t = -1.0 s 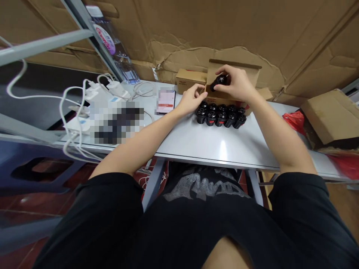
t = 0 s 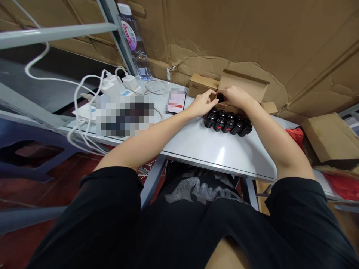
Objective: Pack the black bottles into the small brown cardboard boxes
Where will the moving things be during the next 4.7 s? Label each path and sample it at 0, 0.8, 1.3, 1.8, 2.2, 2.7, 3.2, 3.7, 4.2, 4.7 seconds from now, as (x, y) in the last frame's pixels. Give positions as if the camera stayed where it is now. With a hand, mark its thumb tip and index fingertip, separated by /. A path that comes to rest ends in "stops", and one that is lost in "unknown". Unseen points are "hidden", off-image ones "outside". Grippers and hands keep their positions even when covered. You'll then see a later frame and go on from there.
glossy black bottle with red label: (210, 120) (210, 120) (205, 119) (219, 91) (233, 92) (237, 89) (234, 95) (231, 95) (231, 95) (228, 98)
left hand: (215, 101)/(216, 96) (216, 101)/(216, 94) (201, 127)/(208, 120) (213, 95)/(213, 83) (219, 101)/(219, 91) (213, 101)/(209, 98) stops
right hand: (222, 102)/(217, 96) (225, 102)/(226, 100) (228, 97)/(233, 98) (220, 99)/(216, 84) (228, 101)/(228, 90) (230, 96)/(230, 89) (227, 101)/(229, 94) (229, 98)/(224, 93) (229, 98)/(225, 95) (225, 103)/(222, 95)

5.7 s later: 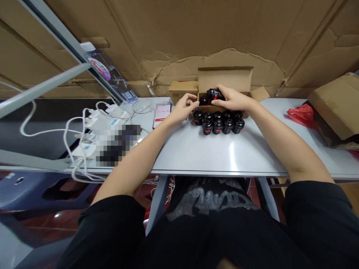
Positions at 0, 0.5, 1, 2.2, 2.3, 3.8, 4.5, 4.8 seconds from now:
glossy black bottle with red label: (215, 95) (214, 91) (213, 95) (204, 99) (203, 102) hidden (203, 104) (203, 104)
glossy black bottle with red label: (207, 127) (207, 127) (207, 127) (207, 127) (207, 127) (206, 104) (218, 88) (219, 88)
right hand: (209, 102)/(210, 95) (209, 99)/(209, 89) (211, 99)/(204, 92) (201, 102)/(200, 100) (203, 101)/(201, 100) (206, 111)/(198, 107) (211, 94)/(210, 87) (212, 97)/(212, 87)

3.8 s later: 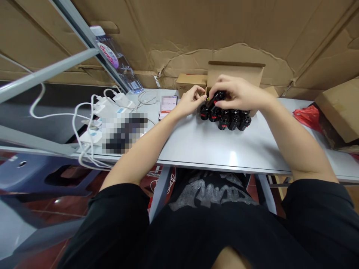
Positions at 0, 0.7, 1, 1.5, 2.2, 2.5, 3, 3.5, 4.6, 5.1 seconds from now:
glossy black bottle with red label: (216, 99) (228, 84) (228, 85) (229, 86) (228, 85) (227, 87) (224, 91) (220, 93) stops
left hand: (207, 97)/(203, 95) (206, 97)/(203, 95) (206, 97)/(203, 95) (206, 97)/(203, 95) (206, 97)/(203, 95) (206, 97)/(203, 95) (206, 97)/(203, 95) (206, 97)/(203, 95) (208, 107)/(198, 104) (197, 119)/(202, 108)
right hand: (215, 106)/(207, 102) (220, 90)/(219, 83) (221, 93)/(220, 83) (221, 91)/(222, 85) (221, 92)/(221, 85) (220, 95)/(220, 87) (219, 100)/(217, 83) (220, 101)/(215, 92) (223, 97)/(224, 96) (224, 104)/(229, 97)

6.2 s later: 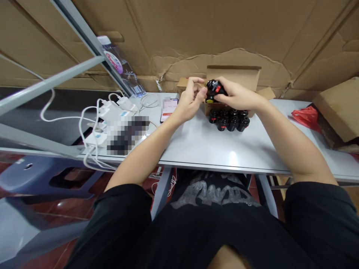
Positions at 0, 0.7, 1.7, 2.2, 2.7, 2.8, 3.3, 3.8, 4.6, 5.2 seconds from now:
glossy black bottle with red label: (215, 88) (231, 82) (225, 89) (225, 90) (225, 91) (224, 91) (225, 92) (226, 94) (226, 93) (225, 90)
right hand: (209, 100)/(210, 89) (223, 89)/(225, 82) (219, 97)/(220, 91) (220, 92)/(219, 91) (219, 97)/(218, 88) (220, 98)/(218, 88) (221, 100)/(218, 88) (223, 101)/(221, 92) (220, 100)/(221, 93) (221, 95)/(220, 90)

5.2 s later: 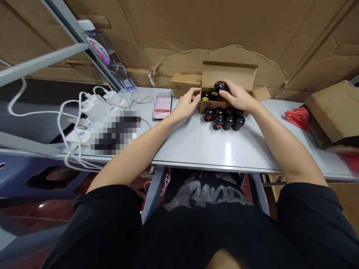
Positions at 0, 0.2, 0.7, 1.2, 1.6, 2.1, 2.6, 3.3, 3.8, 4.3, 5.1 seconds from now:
glossy black bottle with red label: (222, 87) (222, 88) (221, 90) (219, 96) (214, 99) stops
glossy black bottle with red label: (209, 114) (209, 114) (209, 114) (209, 114) (209, 114) (209, 114) (209, 114) (207, 116) (200, 117) (234, 86) (232, 89)
right hand: (217, 93)/(216, 88) (216, 93)/(217, 86) (214, 95)/(218, 89) (215, 102)/(218, 96) (216, 102)/(217, 98) (218, 98)/(218, 96) (214, 96)/(221, 101) (207, 114)/(203, 110) (200, 120)/(193, 116) (225, 92)/(226, 87) unknown

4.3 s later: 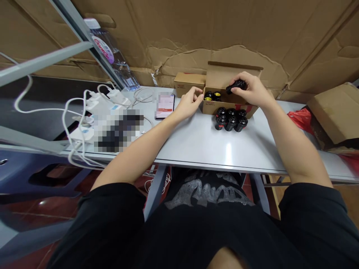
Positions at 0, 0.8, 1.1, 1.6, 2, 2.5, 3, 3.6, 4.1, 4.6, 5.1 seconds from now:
glossy black bottle with red label: (237, 87) (235, 89) (234, 90) (233, 93) (233, 90) (234, 93) (233, 90) (228, 94) (227, 95) stops

